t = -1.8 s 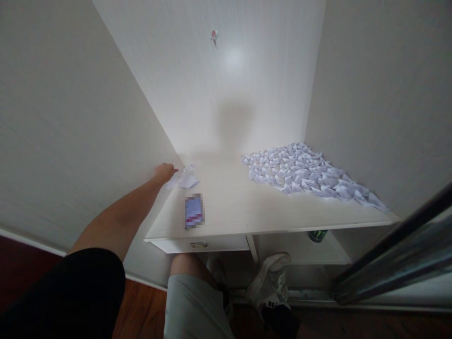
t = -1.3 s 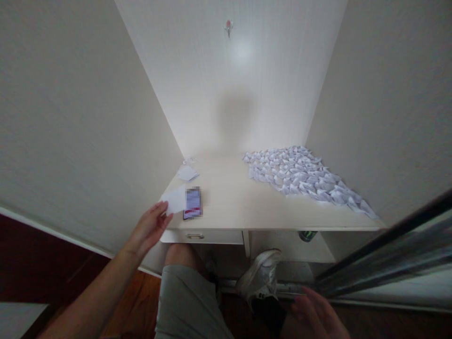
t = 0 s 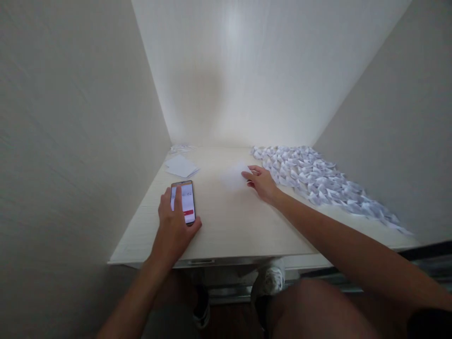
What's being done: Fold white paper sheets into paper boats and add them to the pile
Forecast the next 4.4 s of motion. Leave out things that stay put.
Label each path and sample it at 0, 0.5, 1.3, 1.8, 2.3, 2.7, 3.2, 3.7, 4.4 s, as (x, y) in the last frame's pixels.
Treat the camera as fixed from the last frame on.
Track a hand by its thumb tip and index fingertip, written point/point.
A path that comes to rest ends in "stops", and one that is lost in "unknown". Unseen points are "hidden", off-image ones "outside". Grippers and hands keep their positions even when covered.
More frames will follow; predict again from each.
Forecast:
white paper sheet: (236, 177) (246, 184) (240, 167) (243, 174) stops
left hand: (197, 216)/(179, 184) (235, 186)/(247, 178) (239, 170)/(227, 155) (241, 174)/(235, 162) (242, 174)/(238, 168) (242, 173)/(236, 169) stops

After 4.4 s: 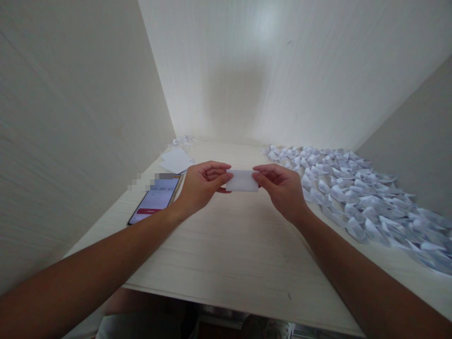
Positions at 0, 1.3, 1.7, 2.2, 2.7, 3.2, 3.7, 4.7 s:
white paper sheet: (242, 181) (244, 188) (243, 191) (242, 192) stops
left hand: (238, 174)/(230, 168) (243, 181)/(236, 175) stops
right hand: (251, 174)/(252, 170) (245, 180)/(246, 182) (243, 183)/(245, 175) (243, 183)/(245, 176) (243, 183)/(245, 177) (242, 185)/(244, 176) (244, 182)/(247, 174) (243, 181)/(244, 188)

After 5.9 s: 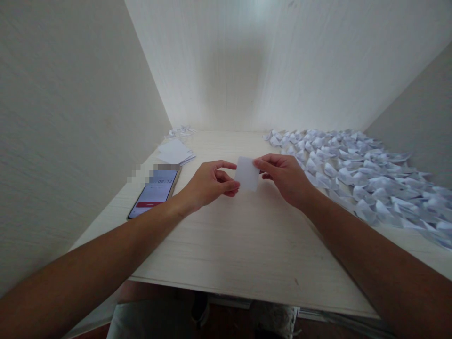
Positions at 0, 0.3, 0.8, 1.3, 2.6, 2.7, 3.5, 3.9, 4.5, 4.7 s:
white paper sheet: (247, 174) (247, 174) (249, 172) (245, 159) (244, 164) (244, 165) (243, 170) (242, 175) (244, 180) (245, 176)
left hand: (243, 185)/(239, 171) (244, 185)/(237, 170) (239, 179)/(246, 172) (243, 172)/(242, 166) (241, 165)/(237, 157) (242, 166)/(237, 156) (244, 169)/(239, 161) (245, 173)/(239, 166) (245, 178)/(243, 170) (245, 175)/(238, 163)
right hand: (253, 160)/(253, 167) (252, 160)/(253, 167) (255, 159)/(255, 160) (246, 169)/(246, 169) (244, 165)/(250, 154) (243, 166)/(249, 157) (245, 165)/(246, 162) (244, 168)/(244, 172) (242, 175)/(243, 181) (245, 172)/(247, 179)

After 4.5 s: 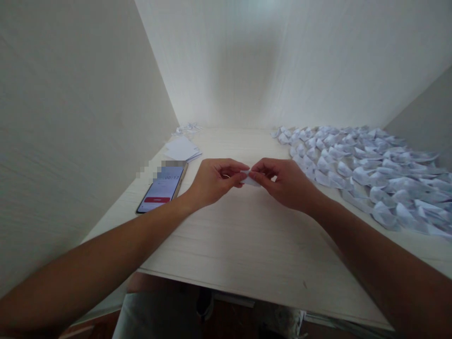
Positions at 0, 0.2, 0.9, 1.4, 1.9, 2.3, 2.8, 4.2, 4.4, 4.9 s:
white paper sheet: (250, 178) (251, 174) (249, 169) (248, 170) (251, 169) (252, 169) (251, 174) (248, 173) (248, 174) (246, 189)
left hand: (252, 176)/(249, 167) (252, 173)/(245, 161) (254, 170)/(244, 159) (257, 178)/(248, 165) (257, 179)/(247, 168) (256, 174)/(244, 184) (243, 164)/(238, 184) (246, 167)/(247, 162) (248, 168)/(248, 163) (252, 176)/(238, 178)
right hand: (248, 172)/(250, 179) (252, 169)/(253, 177) (251, 165)/(252, 171) (248, 165)/(250, 172) (251, 163)/(256, 171) (253, 163)/(256, 169) (251, 168)/(253, 171) (253, 165)/(250, 169) (251, 162)/(247, 170) (249, 177)/(249, 169)

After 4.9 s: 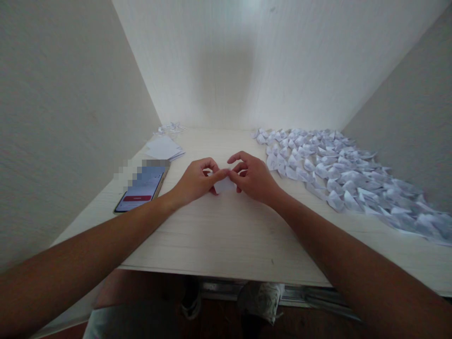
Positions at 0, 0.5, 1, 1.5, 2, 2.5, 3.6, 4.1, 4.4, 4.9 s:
white paper sheet: (225, 185) (220, 199) (221, 205) (221, 205) (222, 205) (222, 204) (223, 205) (223, 205) (223, 206) (217, 207)
left hand: (230, 172)/(217, 175) (223, 190)/(222, 190) (215, 200)/(215, 194) (211, 203)/(222, 199) (209, 204)/(222, 202) (214, 203)/(223, 202) (215, 204)/(223, 203) (216, 204)/(222, 204) (221, 231)/(222, 206) (206, 225)/(213, 212)
right hand: (227, 173)/(227, 166) (228, 199)/(222, 196) (225, 209)/(226, 208) (228, 205)/(225, 206) (227, 202)/(221, 203) (227, 203)/(223, 204) (227, 203)/(223, 204) (227, 202)/(224, 204) (227, 203)/(227, 203) (225, 205)/(219, 204)

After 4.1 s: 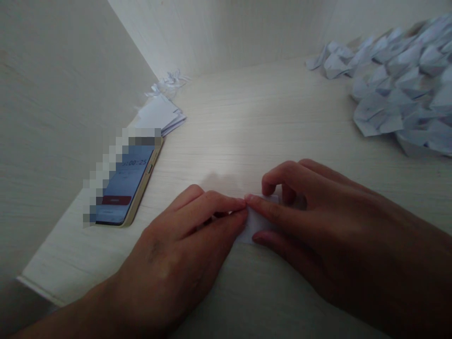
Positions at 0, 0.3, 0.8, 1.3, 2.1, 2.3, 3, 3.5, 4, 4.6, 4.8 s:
white paper sheet: (251, 222) (251, 223) (239, 227) (250, 236) (247, 244) (244, 242) (243, 241) (244, 241) (245, 236) (246, 243) (252, 248)
left hand: (236, 221)/(250, 219) (249, 283)/(250, 223) (216, 269)/(229, 242) (237, 308)/(247, 245) (221, 280)/(243, 236) (224, 282)/(245, 237) (221, 287)/(244, 242) (222, 286)/(249, 240) (225, 285)/(249, 245) (230, 288)/(251, 246) (232, 291)/(258, 247)
right hand: (260, 219)/(254, 215) (260, 218)/(260, 213) (257, 224)/(244, 214) (261, 217)/(243, 186) (282, 250)/(254, 247) (290, 251)/(249, 244) (274, 276)/(243, 266) (279, 261)/(247, 261) (267, 250)/(236, 244) (287, 334)/(265, 265) (276, 335)/(265, 255)

